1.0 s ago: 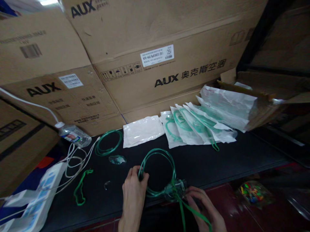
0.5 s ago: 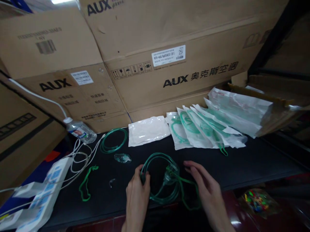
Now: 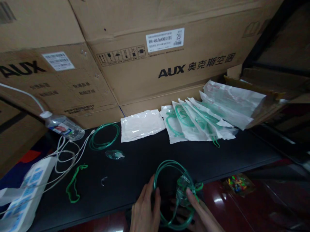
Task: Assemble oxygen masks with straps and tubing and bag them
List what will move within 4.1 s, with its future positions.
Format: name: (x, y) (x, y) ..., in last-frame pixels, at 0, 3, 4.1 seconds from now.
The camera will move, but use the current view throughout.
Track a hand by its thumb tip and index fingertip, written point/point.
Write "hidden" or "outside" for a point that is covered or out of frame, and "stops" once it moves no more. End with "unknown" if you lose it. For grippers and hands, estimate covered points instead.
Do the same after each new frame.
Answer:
oxygen mask with coiled green tubing and strap: (176, 192) hidden (193, 204)
white and clear packaging pouch: (142, 125) (157, 163) (149, 161)
left hand: (155, 190)/(155, 174) (152, 203)/(162, 180) (155, 179)/(160, 173)

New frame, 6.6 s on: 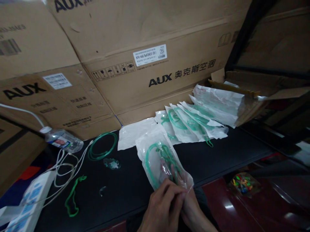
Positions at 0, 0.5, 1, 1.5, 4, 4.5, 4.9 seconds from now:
oxygen mask with coiled green tubing and strap: (162, 164) (152, 167) (149, 168) (152, 168) hidden hidden hidden
white and clear packaging pouch: (162, 161) (149, 164) (146, 168) (152, 170) (201, 111) stops
left hand: (181, 195)/(188, 193) (166, 167)/(171, 164) (172, 176)/(178, 173) (173, 179)/(180, 176) unknown
right hand: (172, 170)/(168, 167) (162, 204)/(160, 204) (169, 179)/(161, 181) (180, 192)/(180, 204) (219, 119)/(217, 109) (215, 138)/(206, 133) (142, 161)/(139, 161)

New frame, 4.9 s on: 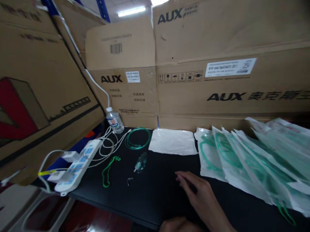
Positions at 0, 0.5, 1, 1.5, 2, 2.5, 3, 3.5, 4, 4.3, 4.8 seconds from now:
clear green oxygen mask shell: (141, 162) (137, 166) (182, 192) (190, 193) (197, 212) (199, 217) (200, 225) (201, 228) (202, 225) (200, 219) (195, 203)
small metal nose clip: (130, 180) (130, 180) (149, 184) (171, 187) (179, 194) (183, 208) (184, 220) (186, 223) (187, 215) (185, 201) (188, 194)
right hand: (179, 176)/(173, 173) (141, 170)/(132, 164) (185, 201)/(177, 186) (193, 209)/(187, 195) (199, 225)/(193, 202) (201, 228)/(193, 204) outside/(197, 214) outside/(192, 219) (194, 224)/(193, 218) (192, 217)/(193, 208) (195, 214)/(191, 198)

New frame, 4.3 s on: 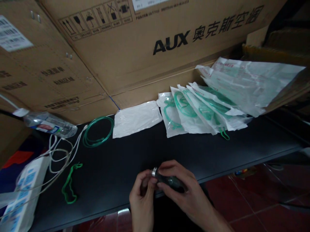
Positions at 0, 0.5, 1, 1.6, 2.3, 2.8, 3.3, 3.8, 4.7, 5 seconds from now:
clear green oxygen mask shell: (168, 180) (163, 169) (164, 171) (168, 171) (167, 168) (165, 171) (165, 167) (165, 167) (167, 170) (166, 171)
small metal nose clip: (155, 172) (156, 164) (158, 165) (161, 164) (159, 165) (159, 166) (160, 164) (160, 163) (162, 165) (161, 166)
left hand: (155, 176)/(153, 174) (155, 169)/(157, 164) (154, 170)/(153, 163) (159, 170)/(159, 165) (162, 171)/(162, 167) (158, 169)/(158, 165) (158, 168)/(156, 162) (160, 168)/(159, 164) (162, 168)/(161, 164) (162, 169)/(161, 166)
right hand: (160, 184)/(158, 179) (164, 178)/(155, 170) (159, 174)/(158, 172) (163, 170)/(158, 170) (163, 173)/(161, 172) (164, 173)/(157, 169) (166, 170)/(163, 165) (165, 171)/(162, 166) (167, 172)/(164, 166) (167, 173)/(163, 165)

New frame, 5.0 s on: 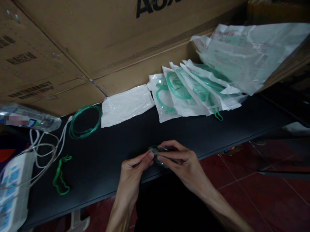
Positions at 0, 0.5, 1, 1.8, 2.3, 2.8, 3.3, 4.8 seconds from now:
clear green oxygen mask shell: (158, 155) (161, 156) (154, 156) (159, 172) (147, 150) (146, 148) (162, 144) (166, 138)
small metal nose clip: (153, 151) (156, 150) (147, 158) (151, 167) (143, 160) hidden hidden hidden
green elastic strap: (61, 175) (61, 175) (61, 175) (61, 175) (61, 175) (65, 166) (133, 149) (136, 136)
left hand: (154, 154)/(153, 151) (154, 154)/(153, 151) (151, 161)/(150, 155) (150, 167)/(152, 166) (151, 161)/(150, 159) (56, 176)/(54, 169) (119, 157)/(126, 152) (153, 142)/(155, 143)
right hand: (159, 157)/(155, 150) (162, 155)/(159, 153) (151, 166)/(147, 165) (152, 160)/(152, 164) (157, 159)/(147, 151) (147, 147)/(142, 143) (163, 143)/(155, 139) (168, 137)/(158, 130)

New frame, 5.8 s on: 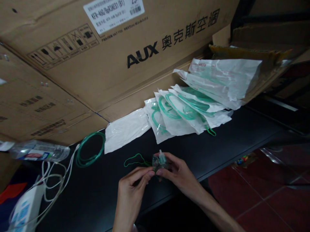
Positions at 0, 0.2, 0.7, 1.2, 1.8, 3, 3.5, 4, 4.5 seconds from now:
clear green oxygen mask shell: (160, 164) (159, 165) (156, 167) (154, 174) (155, 175) (157, 167) (159, 169) (162, 179) (154, 199)
small metal nose clip: hidden hidden hidden hidden (152, 171) hidden hidden hidden (154, 183)
green elastic strap: (138, 160) (137, 161) (133, 163) (131, 166) (140, 170) (143, 173) (125, 176) (106, 199) (119, 193)
left hand: (153, 172)/(156, 169) (154, 173)/(155, 168) (154, 175)/(156, 172) (151, 184)/(156, 176) (151, 179)/(152, 172) (145, 186)/(147, 178) (95, 185)/(95, 187) (48, 206)/(50, 205) (146, 198)/(154, 197)
right hand: (156, 173)/(154, 158) (156, 171)/(154, 152) (161, 173)/(154, 173) (161, 175)/(155, 180) (165, 177)/(162, 171) (158, 172)/(157, 162) (160, 172)/(158, 162) (163, 172)/(161, 158) (156, 189)/(153, 181)

